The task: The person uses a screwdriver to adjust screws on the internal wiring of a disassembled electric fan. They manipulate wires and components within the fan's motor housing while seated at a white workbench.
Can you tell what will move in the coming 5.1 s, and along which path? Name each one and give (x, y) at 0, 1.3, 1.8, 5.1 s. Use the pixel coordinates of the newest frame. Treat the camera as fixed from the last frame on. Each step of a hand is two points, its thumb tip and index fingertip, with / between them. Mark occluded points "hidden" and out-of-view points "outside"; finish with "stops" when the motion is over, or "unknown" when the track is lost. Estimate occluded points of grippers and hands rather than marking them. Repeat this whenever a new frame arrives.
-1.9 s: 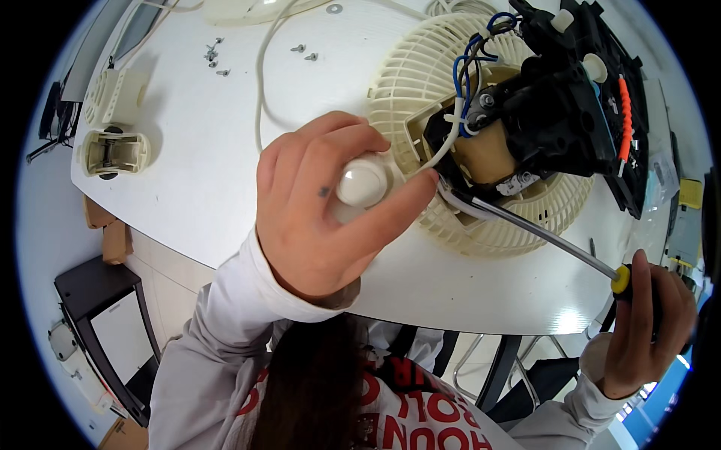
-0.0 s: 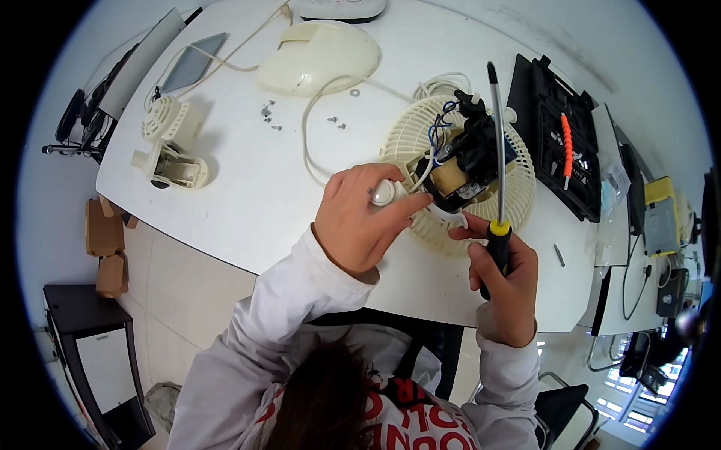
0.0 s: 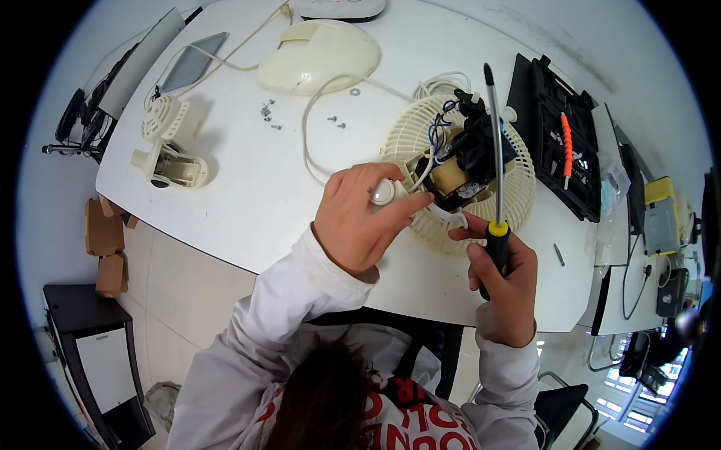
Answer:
screwdriver with black and yellow handle: (498, 225) (562, 170) (568, 178) (566, 192)
cream fan grille with exposed motor and neck: (453, 175) (452, 173) (455, 177) (461, 188)
left hand: (397, 221)/(424, 196) (394, 222)/(426, 205) (389, 230)/(408, 205) (402, 235)/(412, 208)
right hand: (469, 248)/(464, 217) (592, 166)/(576, 147) (592, 182)/(577, 159) (594, 201)/(578, 175)

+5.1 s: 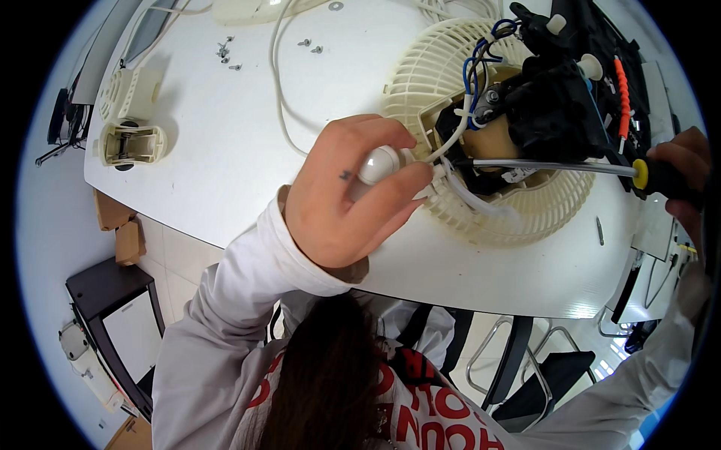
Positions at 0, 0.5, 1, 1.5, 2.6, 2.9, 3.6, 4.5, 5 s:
screwdriver with black and yellow handle: (636, 173) (636, 175) (632, 176) (628, 185) (616, 183) (616, 187) (613, 216) (582, 285) (582, 272)
cream fan grille with exposed motor and neck: (493, 137) (493, 139) (495, 138) (493, 141) (493, 145) (494, 150) (492, 161) (512, 176) (512, 176)
left hand: (406, 196)/(418, 166) (416, 198)/(406, 141) (416, 197)/(406, 144) (409, 197)/(408, 142) (409, 197)/(407, 145) (402, 195)/(404, 147) (388, 189)/(397, 158) (431, 211)/(460, 186) (455, 219)/(458, 186)
right hand: (666, 199)/(657, 158) (655, 192)/(664, 168) (649, 219)/(655, 162) (652, 216)/(659, 183) (632, 203)/(643, 162) (636, 205)/(647, 162) (621, 247)/(637, 203) (567, 307)/(577, 294) (569, 293)/(574, 283)

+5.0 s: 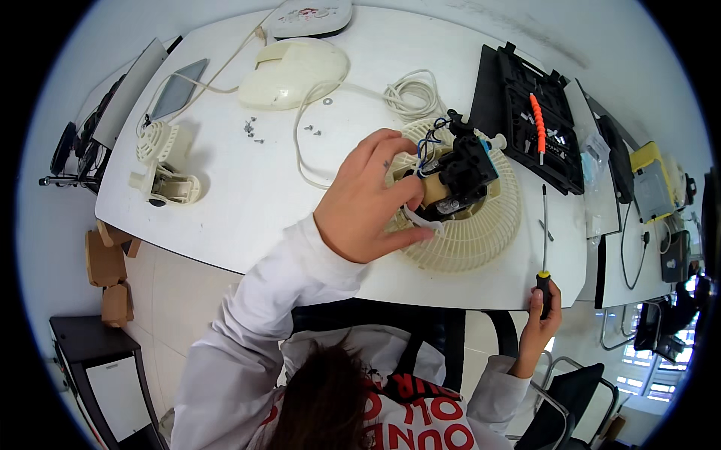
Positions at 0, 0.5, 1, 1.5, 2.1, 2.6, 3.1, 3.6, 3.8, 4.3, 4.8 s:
screwdriver with black and yellow handle: (544, 271) (544, 272) (544, 272) (544, 272) (544, 275) (543, 276) (544, 277) (543, 278) (542, 278) (536, 270) (530, 264)
curved white plastic link: (422, 222) (425, 221) (407, 189) (412, 198) (419, 175) (413, 171) (408, 183) (405, 178) (403, 187) (415, 219) (423, 211)
left hand: (417, 231)/(412, 203) (418, 232)/(412, 212) (407, 202)/(401, 178) (406, 211)/(409, 191) (415, 192)/(419, 173) (407, 189)/(412, 172) (396, 194)/(411, 175) (393, 191)/(405, 172) (387, 194)/(406, 177) (383, 211)/(402, 162) (397, 210)/(407, 194)
right hand: (538, 290)/(541, 284) (536, 291)/(541, 283) (537, 291)/(543, 282) (536, 290)/(542, 281) (536, 293)/(543, 283) (536, 293)/(543, 284) (535, 294)/(542, 285) (535, 295)/(543, 285) (535, 295)/(543, 285) (531, 288)/(544, 273) (532, 286)/(543, 266)

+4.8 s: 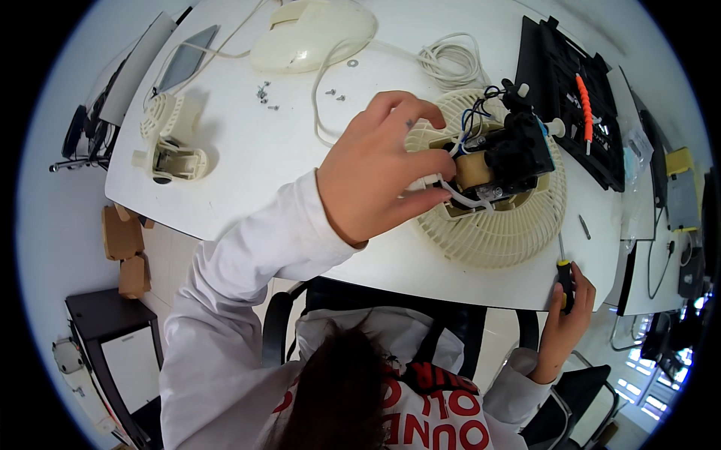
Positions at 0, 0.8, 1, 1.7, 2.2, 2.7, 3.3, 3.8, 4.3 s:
curved white plastic link: (464, 199) (476, 206) (477, 208) (464, 190) (442, 174) (447, 157) (455, 161) (463, 141) (449, 155)
left hand: (433, 193)/(446, 176) (435, 200)/(434, 170) (436, 199)/(429, 176) (436, 204)/(427, 179) (439, 204)/(431, 181) (435, 202)/(435, 176) (436, 198)/(444, 161) (454, 163)/(446, 144) (452, 143)/(449, 120)
right hand: (564, 286)/(577, 266) (500, 228)/(500, 202) (499, 235)/(497, 209) (483, 190)/(484, 174) (465, 152)/(466, 140) (473, 122)/(476, 115) (492, 140)/(483, 134) (485, 136)/(481, 127) (560, 203)/(552, 168)

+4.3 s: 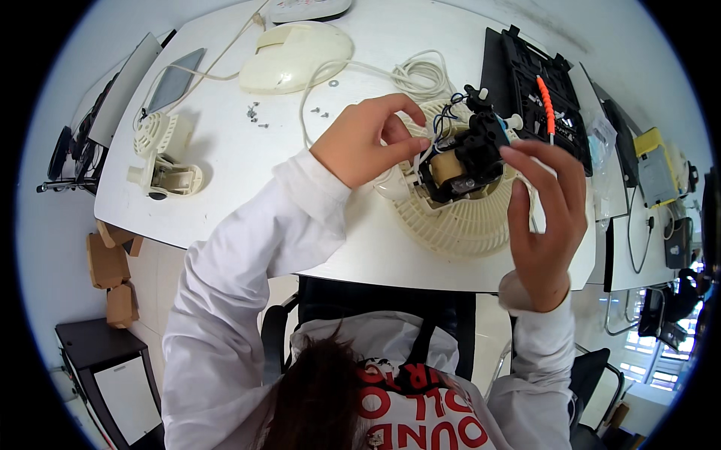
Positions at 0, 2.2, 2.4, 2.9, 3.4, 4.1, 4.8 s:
cream fan grille with exposed motor and neck: (453, 169) (465, 183) (465, 184) (467, 184) (471, 183) (470, 183) (464, 180)
curved white plastic link: (422, 155) (439, 183) (443, 185) (447, 191) (460, 207) (465, 205) (458, 206)
left hand: (424, 145)/(420, 127) (435, 197)/(432, 169) (439, 202)/(438, 173) (440, 205)/(445, 176) (441, 193)/(461, 182) (445, 189)/(460, 178) (438, 198)/(449, 185)
right hand: (522, 183)/(510, 153) (410, 264)/(377, 249) (407, 271)/(379, 250) (427, 278)/(387, 254) (428, 282)/(393, 257) (425, 282)/(390, 258) (454, 222)/(466, 207)

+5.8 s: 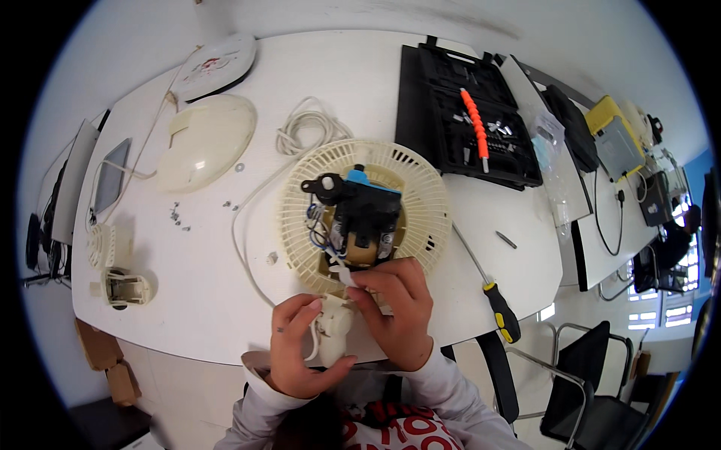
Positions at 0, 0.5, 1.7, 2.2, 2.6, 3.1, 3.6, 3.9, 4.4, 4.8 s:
cream fan grille with exposed motor and neck: (363, 236) (336, 224) (332, 219) (312, 229) (321, 225) (332, 220) (330, 223) (326, 227) (332, 223) (337, 225)
curved white plastic link: (344, 276) (325, 259) (322, 257) (297, 245) (305, 245) (315, 246) (316, 246) (314, 244) (325, 232) (325, 238)
left hand: (349, 355)/(318, 303) (331, 334)/(296, 287) (328, 329)/(293, 280) (313, 304)/(264, 254) (262, 279)/(237, 246) (326, 324)/(281, 268) (327, 324)/(286, 266) (304, 316)/(277, 270) (329, 251)/(322, 241) (330, 255)/(321, 245)
right hand: (350, 291)/(355, 275) (334, 276)/(333, 260) (341, 273)/(330, 254) (314, 255)/(310, 237) unknown

